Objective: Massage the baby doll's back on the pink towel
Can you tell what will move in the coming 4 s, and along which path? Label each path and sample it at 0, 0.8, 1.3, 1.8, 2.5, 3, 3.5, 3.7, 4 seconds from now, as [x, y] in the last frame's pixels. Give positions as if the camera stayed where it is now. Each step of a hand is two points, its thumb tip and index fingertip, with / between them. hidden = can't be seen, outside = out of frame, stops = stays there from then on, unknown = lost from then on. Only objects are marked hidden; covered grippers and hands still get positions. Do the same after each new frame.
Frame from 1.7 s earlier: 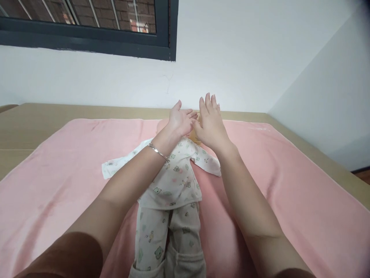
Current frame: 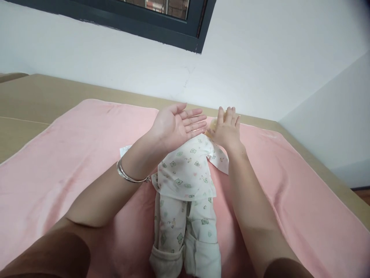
pale yellow lotion bottle: [214, 127] [217, 124] [224, 127] stops
left hand: [185, 104]/[196, 110] [191, 118]/[198, 120] [191, 117]/[205, 118] [190, 115]/[212, 117] [199, 115]/[225, 115] [185, 112]/[199, 112] [184, 97]/[227, 98] [184, 106]/[211, 108] [202, 130]/[226, 119]
right hand: [209, 126]/[220, 108] [207, 131]/[217, 117] [184, 129]/[184, 120] [194, 116]/[197, 112] [201, 117]/[208, 103] [165, 156]/[176, 121] [179, 149]/[195, 101] [153, 191]/[167, 128] [190, 142]/[188, 101]

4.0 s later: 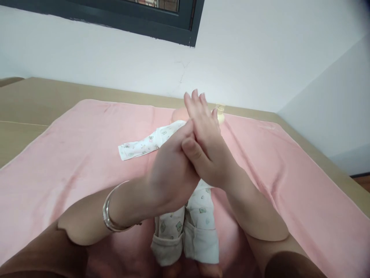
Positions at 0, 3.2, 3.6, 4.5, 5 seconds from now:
left hand: [192, 121]/[215, 110] [202, 180]/[197, 130] [233, 226]/[242, 160] [235, 251]/[227, 179] [185, 147]/[200, 119]
right hand: [177, 132]/[177, 93] [188, 207]/[172, 160] unknown

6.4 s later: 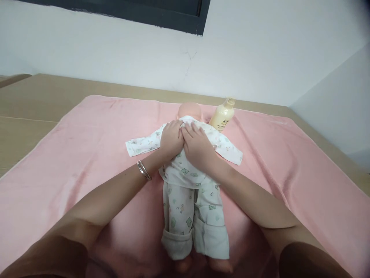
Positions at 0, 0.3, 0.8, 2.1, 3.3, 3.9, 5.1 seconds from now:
right hand: [188, 138]/[182, 126] [192, 128]/[189, 121] [190, 128]/[190, 120] [194, 128]/[196, 124] [194, 135]/[196, 135] [192, 127]/[196, 126] [195, 133]/[197, 142]

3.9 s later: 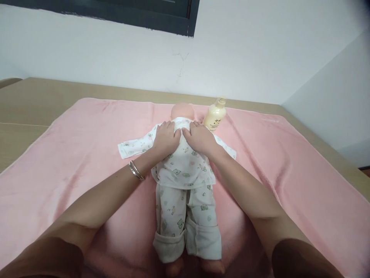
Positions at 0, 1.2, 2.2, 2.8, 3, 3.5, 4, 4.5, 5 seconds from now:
left hand: [177, 129]/[177, 126] [178, 128]/[177, 125] [180, 134]/[175, 129] [180, 132]/[178, 133] [181, 134]/[178, 134] [179, 131]/[175, 132] [177, 128]/[174, 132] [178, 129]/[174, 131] [177, 129]/[178, 133]
right hand: [184, 128]/[189, 127] [187, 134]/[190, 143] [185, 127]/[190, 137] [186, 128]/[188, 135] [185, 127]/[188, 133] [185, 128]/[187, 131] [184, 132]/[187, 134] [184, 128]/[187, 129] [183, 133]/[185, 133]

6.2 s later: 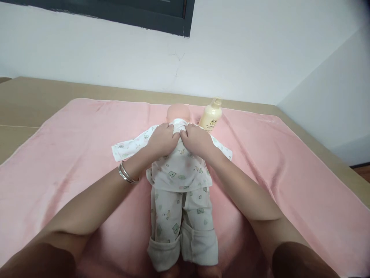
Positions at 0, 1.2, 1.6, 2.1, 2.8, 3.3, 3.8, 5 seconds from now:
right hand: [184, 130]/[184, 136] [181, 136]/[182, 139] [181, 132]/[183, 132] [183, 130]/[183, 130] [180, 130]/[183, 128] [183, 127]/[183, 131] [181, 137]/[181, 138] [181, 134]/[180, 135]

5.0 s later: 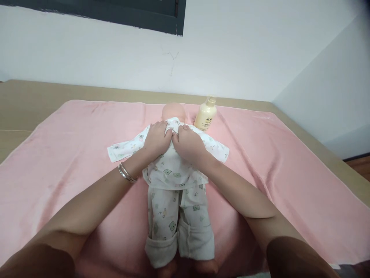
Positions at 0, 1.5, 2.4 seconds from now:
left hand: [169, 129]/[171, 132] [165, 132]/[168, 124] [165, 132]/[169, 125]
right hand: [176, 133]/[175, 134] [176, 131]/[173, 122] [176, 132]/[171, 123]

